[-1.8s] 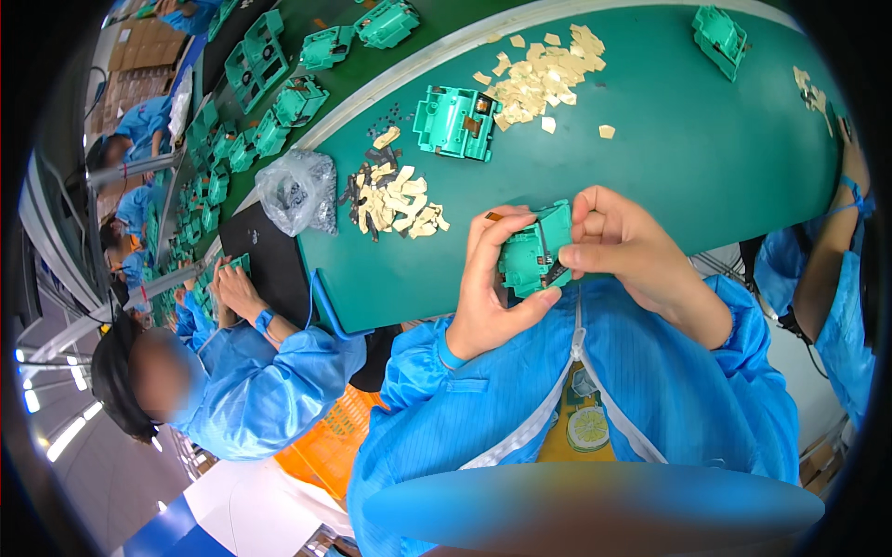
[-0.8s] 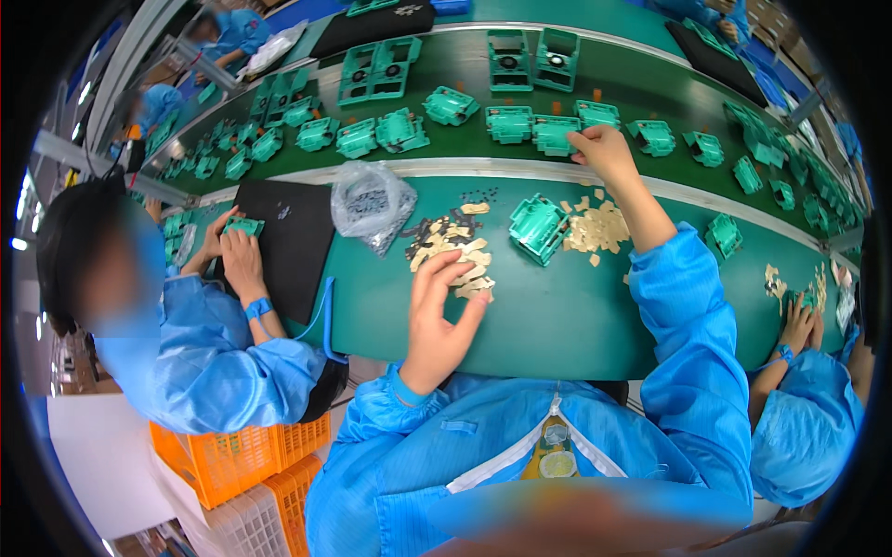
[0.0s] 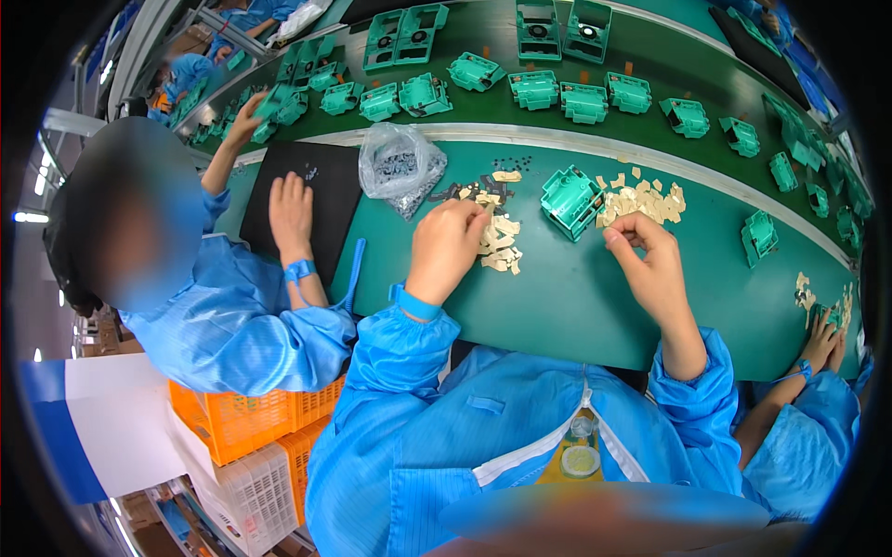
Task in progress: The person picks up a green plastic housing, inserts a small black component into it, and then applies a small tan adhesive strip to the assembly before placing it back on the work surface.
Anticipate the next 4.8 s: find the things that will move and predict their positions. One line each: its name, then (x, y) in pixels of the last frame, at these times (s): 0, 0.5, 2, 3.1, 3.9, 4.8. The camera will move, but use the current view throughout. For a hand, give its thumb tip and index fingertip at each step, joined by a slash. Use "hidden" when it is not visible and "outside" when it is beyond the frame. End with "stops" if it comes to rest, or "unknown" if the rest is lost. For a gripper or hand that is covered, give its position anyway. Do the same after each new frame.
green plastic housing: (571, 202) (571, 202) (571, 202) (571, 202) (571, 202) (599, 246)
small black flex strip: hidden (548, 219) (673, 220) (681, 234) (686, 246) (695, 229)
left hand: (486, 219)/(478, 218) (541, 227)/(535, 221) (665, 216)/(664, 206) (672, 240)/(672, 233) (678, 259)/(690, 255) (597, 291)/(605, 216)
right hand: (611, 232)/(613, 234) (614, 248)/(617, 241) (680, 228)/(674, 224) (688, 241)/(688, 237) (685, 245)/(676, 253) (704, 238)/(692, 222)

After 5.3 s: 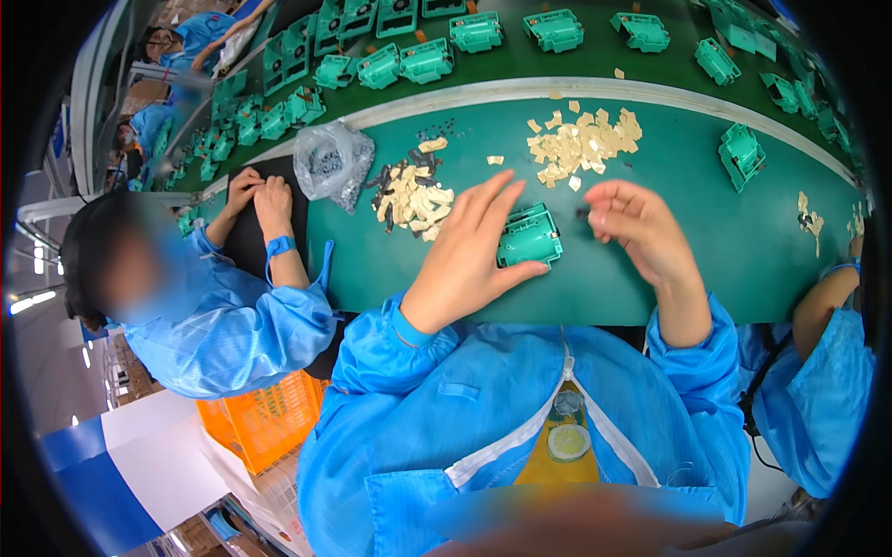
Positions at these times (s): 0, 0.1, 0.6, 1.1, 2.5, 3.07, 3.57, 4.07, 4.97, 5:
green plastic housing: (528, 237) (535, 240) (539, 251) stops
small black flex strip: (583, 212) (576, 246) (580, 263) (579, 263) hidden (574, 258) stops
left hand: (534, 263)/(517, 179) (542, 273)/(535, 193) (536, 282)/(544, 205) (543, 272)/(548, 218) (545, 268)/(548, 224) stops
right hand: (596, 214)/(589, 202) (584, 251)/(574, 237) (583, 269)/(582, 262) (578, 265)/(581, 258) unknown

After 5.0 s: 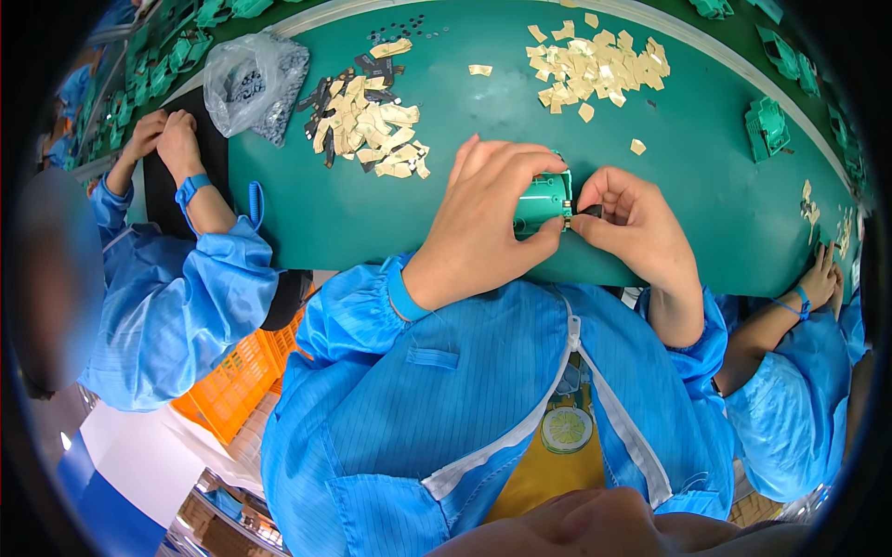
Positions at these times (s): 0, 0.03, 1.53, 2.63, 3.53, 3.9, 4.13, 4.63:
green plastic housing: (542, 202) (543, 202) (555, 220) (544, 233) (709, 20) (724, 8) outside outside
small black flex strip: (585, 213) (585, 213) (558, 234) (524, 238) hidden hidden hidden hidden
left hand: (543, 221)/(557, 169) (543, 221)/(557, 169) (542, 257)/(543, 179) (502, 260)/(514, 191) (522, 179)/(507, 117) (526, 172)/(522, 140) (532, 172)/(531, 147) (538, 167)/(536, 148)
right hand: (572, 225)/(579, 212) (571, 225)/(579, 212) (565, 234)/(568, 239) (541, 248)/(551, 248) (728, 42)/(725, 35) (728, 19)/(733, 22) outside outside

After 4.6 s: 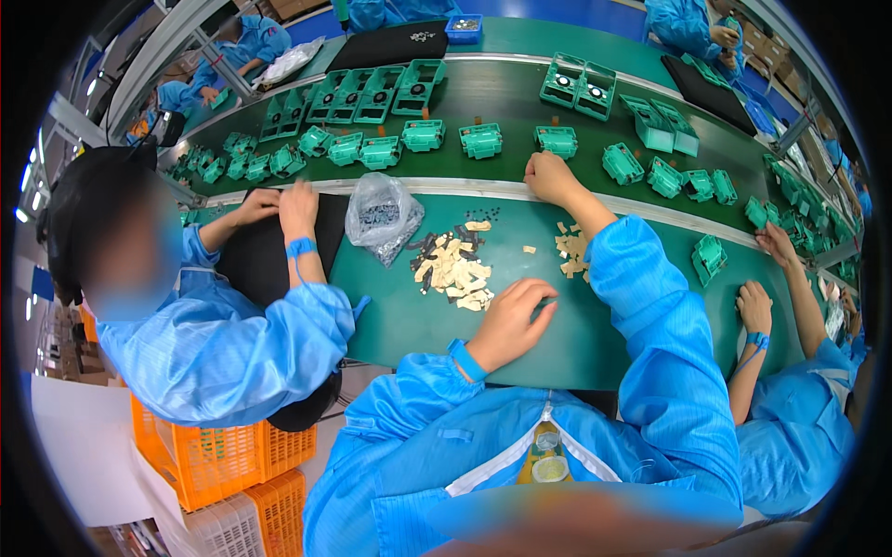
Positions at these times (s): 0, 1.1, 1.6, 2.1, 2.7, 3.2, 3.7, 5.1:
small black flex strip: hidden hidden hidden hidden hidden (500, 249) (637, 239) (646, 250)
pile of tan backing papers: (573, 249) (612, 236) (612, 261) (640, 246) (652, 262) stops
left hand: (552, 308)/(551, 296) (537, 295)/(535, 288) (537, 295)/(536, 288) (464, 285)/(463, 278) (475, 277)/(463, 271) (494, 260)/(495, 238) (635, 245)/(631, 234) (640, 257)/(641, 248)
right hand: (527, 177)/(530, 173) (591, 270)/(587, 249) (615, 259)/(610, 242) (610, 271)/(604, 255) (574, 284)/(574, 279) (585, 284)/(586, 273) (644, 242)/(636, 238) (647, 260)/(649, 244)

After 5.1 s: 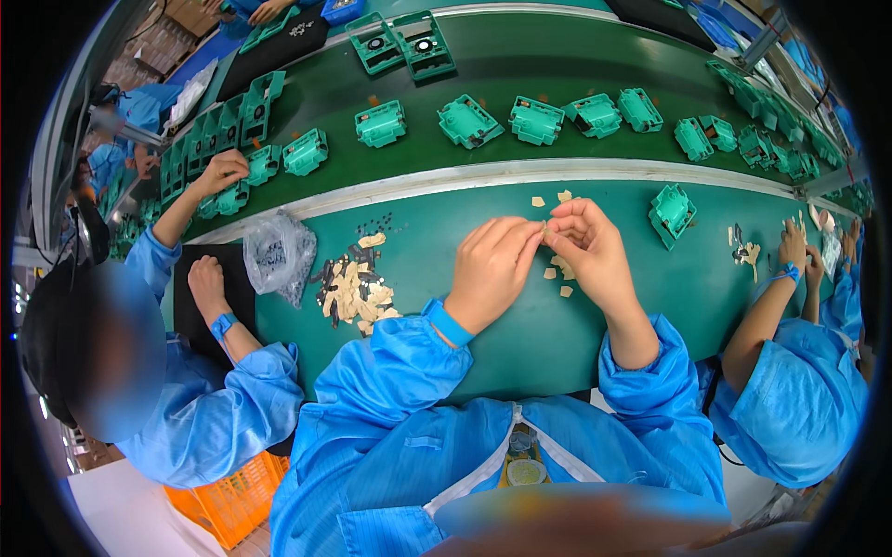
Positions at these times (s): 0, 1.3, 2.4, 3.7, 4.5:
small black flex strip: (545, 226) (588, 221) (590, 231) (606, 231) (613, 216)
left hand: (535, 237)/(534, 227) (559, 225)/(558, 212) (582, 242)/(585, 234) (597, 240)/(599, 233) (603, 231)/(607, 222)
right hand: (550, 235)/(552, 215) (601, 226)/(597, 208) (600, 240)/(595, 230) (613, 241)/(612, 234) (624, 220)/(629, 220)

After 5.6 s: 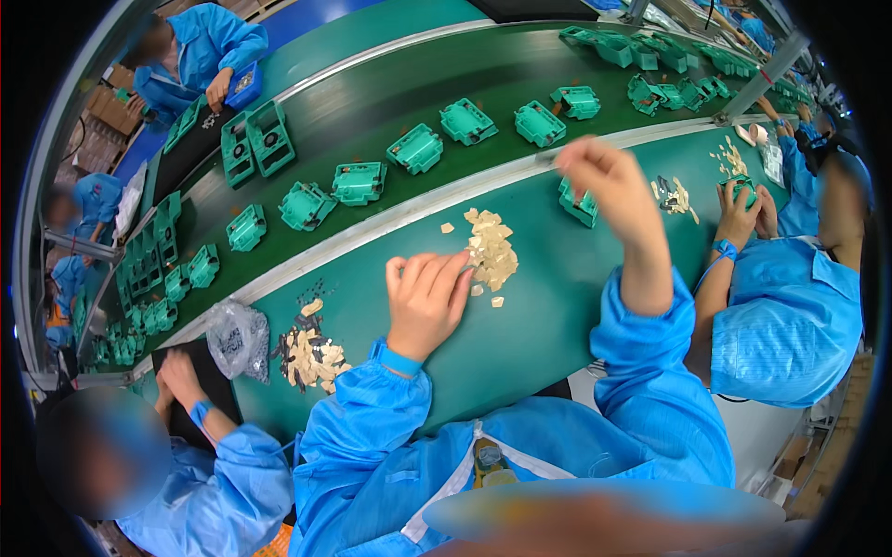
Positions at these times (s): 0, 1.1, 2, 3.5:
green plastic housing: (644, 95) (530, 222) (490, 327) (489, 330)
small black flex strip: (548, 160) (538, 182) (527, 328) (524, 333)
left hand: (463, 271)/(465, 254) (464, 274)/(454, 245) (503, 355)/(480, 287) (496, 348)/(477, 303)
right hand: (562, 163)/(556, 165) (547, 187)/(522, 128) (532, 323)/(538, 322) (515, 339)/(526, 332)

